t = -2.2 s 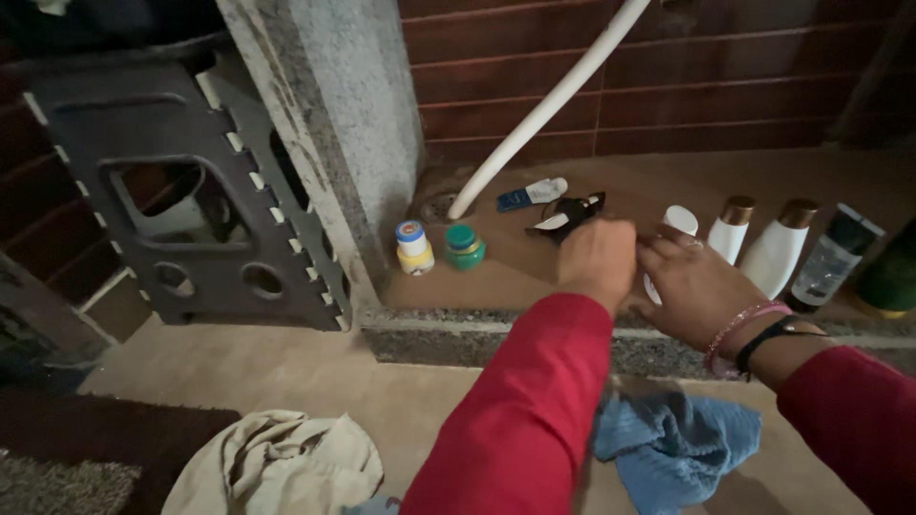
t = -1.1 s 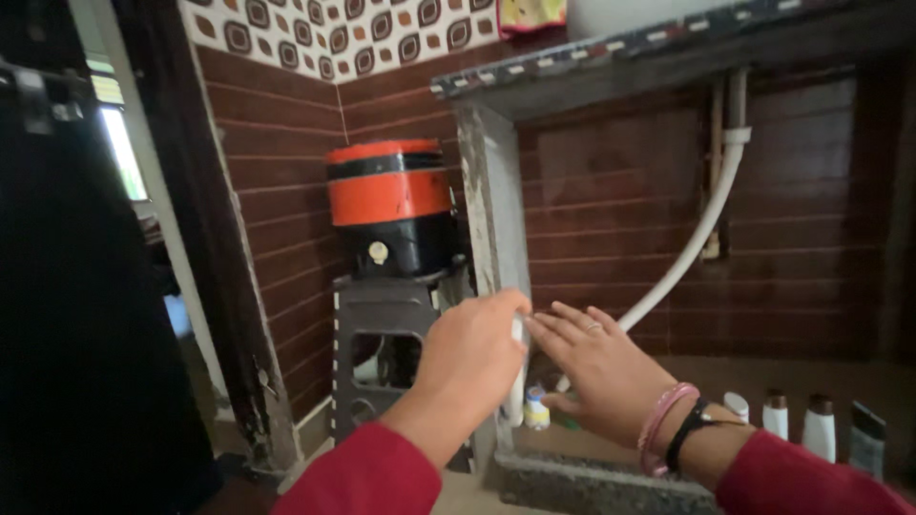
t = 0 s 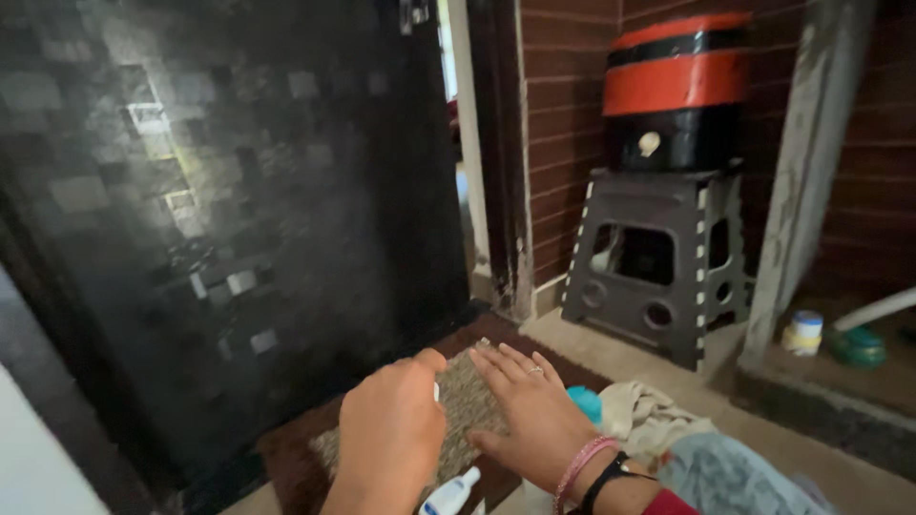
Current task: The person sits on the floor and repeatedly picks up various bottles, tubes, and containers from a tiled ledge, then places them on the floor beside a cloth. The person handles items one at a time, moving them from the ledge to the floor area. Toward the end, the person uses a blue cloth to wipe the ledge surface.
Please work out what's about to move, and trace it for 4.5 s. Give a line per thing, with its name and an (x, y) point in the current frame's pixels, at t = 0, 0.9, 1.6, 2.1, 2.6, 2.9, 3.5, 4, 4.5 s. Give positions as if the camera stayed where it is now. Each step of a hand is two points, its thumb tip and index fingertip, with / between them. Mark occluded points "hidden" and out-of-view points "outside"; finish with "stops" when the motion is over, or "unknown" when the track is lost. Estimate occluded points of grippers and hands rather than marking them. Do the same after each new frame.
left hand: (424, 393)/(439, 360) outside outside (599, 382)/(584, 336) outside outside outside outside outside
right hand: (473, 441)/(472, 348) outside outside/(479, 507) (606, 409)/(601, 318) outside outside outside outside outside

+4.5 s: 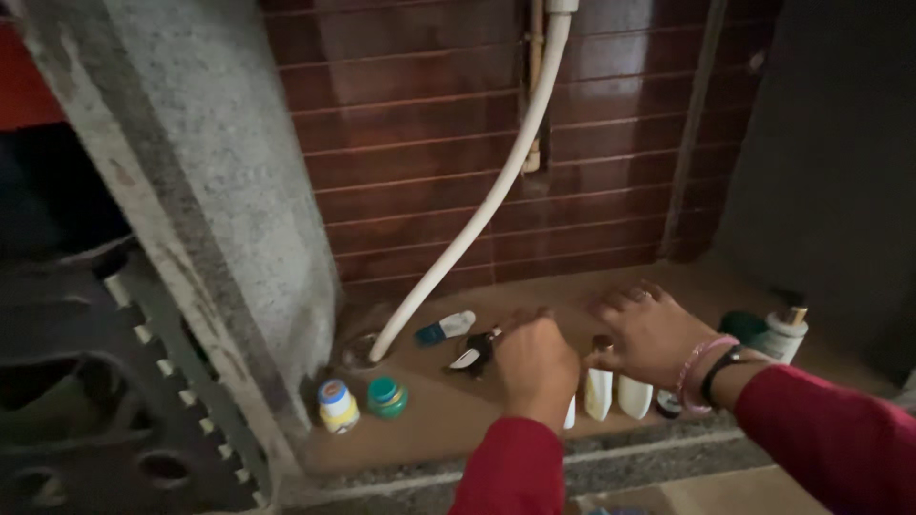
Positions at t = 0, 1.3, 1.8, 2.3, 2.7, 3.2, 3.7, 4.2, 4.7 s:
white bottle with oval white cap: (571, 409) (504, 426) outside hidden outside outside outside outside outside
left hand: (558, 334)/(552, 321) (497, 411)/(487, 380) outside outside outside outside outside outside outside
right hand: (593, 362)/(592, 299) (503, 418)/(493, 379) outside unknown

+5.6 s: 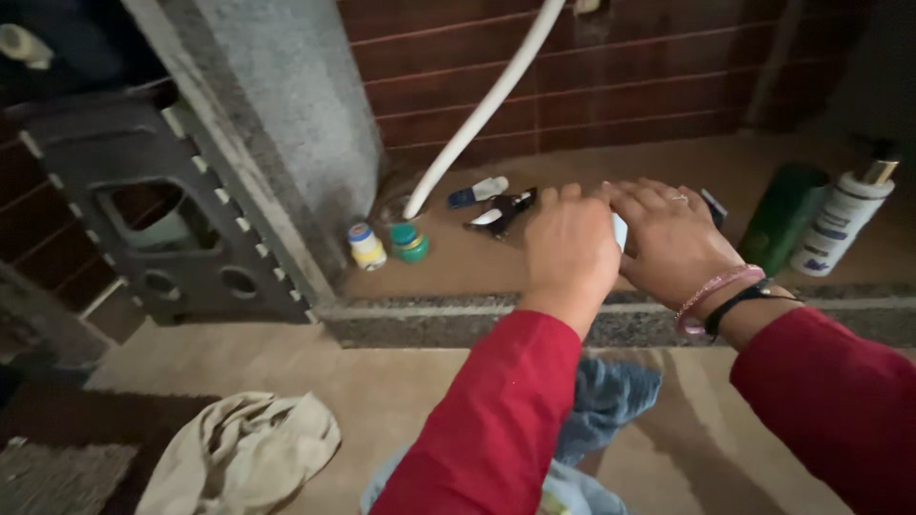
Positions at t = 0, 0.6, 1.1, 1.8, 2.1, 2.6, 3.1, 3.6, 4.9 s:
white and yellow bottle with bronze cap: (630, 234) (630, 234) (616, 237) (361, 411) outside outside outside hidden hidden
left hand: (600, 218)/(600, 206) (624, 252)/(617, 192) (607, 238)/(607, 199) (331, 385)/(325, 339) outside/(188, 478) outside outside outside (628, 262)/(627, 201)
right hand: (610, 251)/(610, 184) (623, 233)/(620, 187) (611, 223)/(622, 197) (325, 397)/(321, 318) outside/(165, 460) outside outside outside (662, 224)/(672, 155)

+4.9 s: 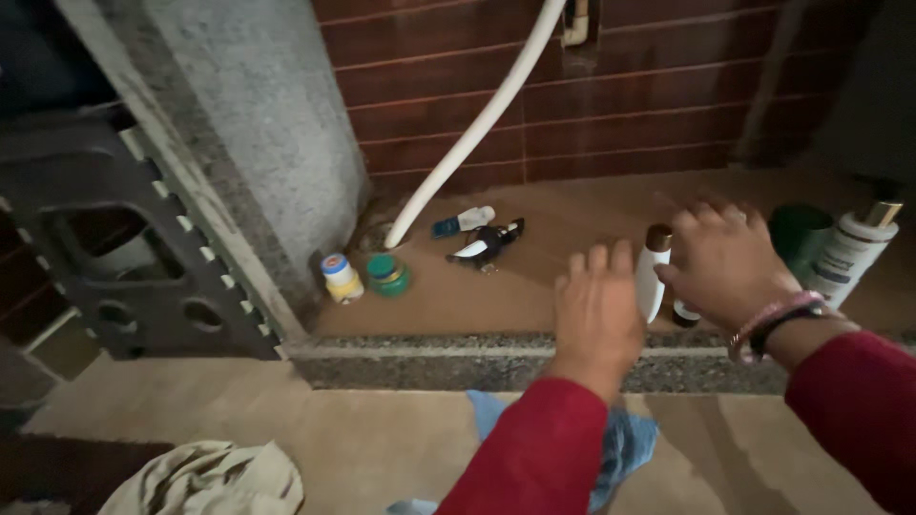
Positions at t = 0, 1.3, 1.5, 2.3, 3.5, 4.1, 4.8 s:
white bottle with bronze cap: (651, 275) (393, 332) (340, 376) hidden outside hidden hidden
left hand: (626, 310)/(623, 245) (363, 360)/(326, 303) (310, 416)/(269, 352) outside outside outside outside/(334, 453)
right hand: (659, 267)/(668, 197) (358, 365)/(320, 299) (288, 431)/(242, 354) unknown

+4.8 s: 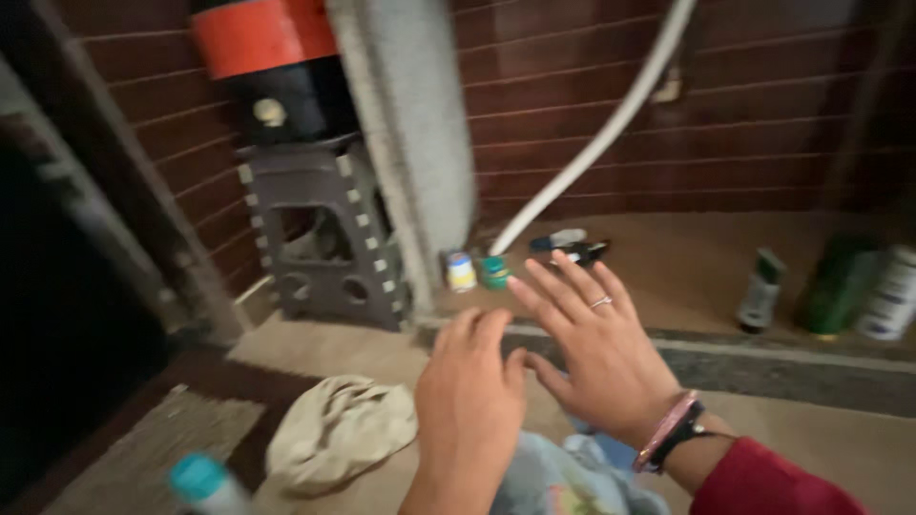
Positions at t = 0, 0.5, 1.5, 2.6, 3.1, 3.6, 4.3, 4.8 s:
dark grey tube with black cap: (760, 290) (760, 290) (739, 291) (381, 342) outside outside outside outside
left hand: (520, 357)/(501, 313) (725, 295)/(721, 277) (688, 321)/(690, 279) (401, 359)/(335, 285) outside/(125, 457) outside outside outside
right hand: (526, 357)/(513, 276) (741, 291)/(738, 225) (764, 279)/(741, 263) (387, 368)/(365, 306) outside/(123, 509) outside outside outside

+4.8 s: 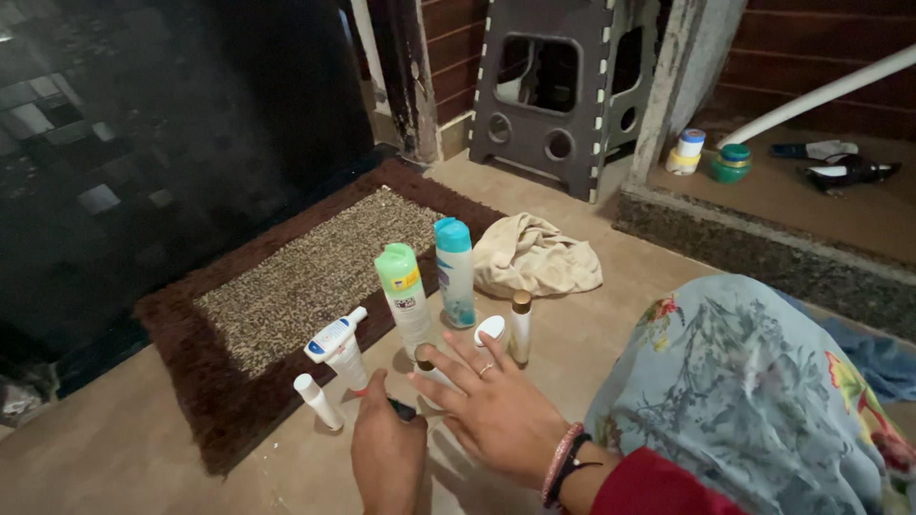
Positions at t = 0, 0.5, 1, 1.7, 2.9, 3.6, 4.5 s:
dark green bottle: outside outside outside outside outside outside (609, 147)
left hand: (414, 414)/(379, 366) (420, 397)/(387, 345) (620, 262)/(623, 208) outside outside outside (619, 182)/(617, 78)
right hand: (445, 424)/(415, 374) (454, 410)/(434, 343) (630, 255)/(646, 162) outside outside outside (603, 225)/(613, 131)

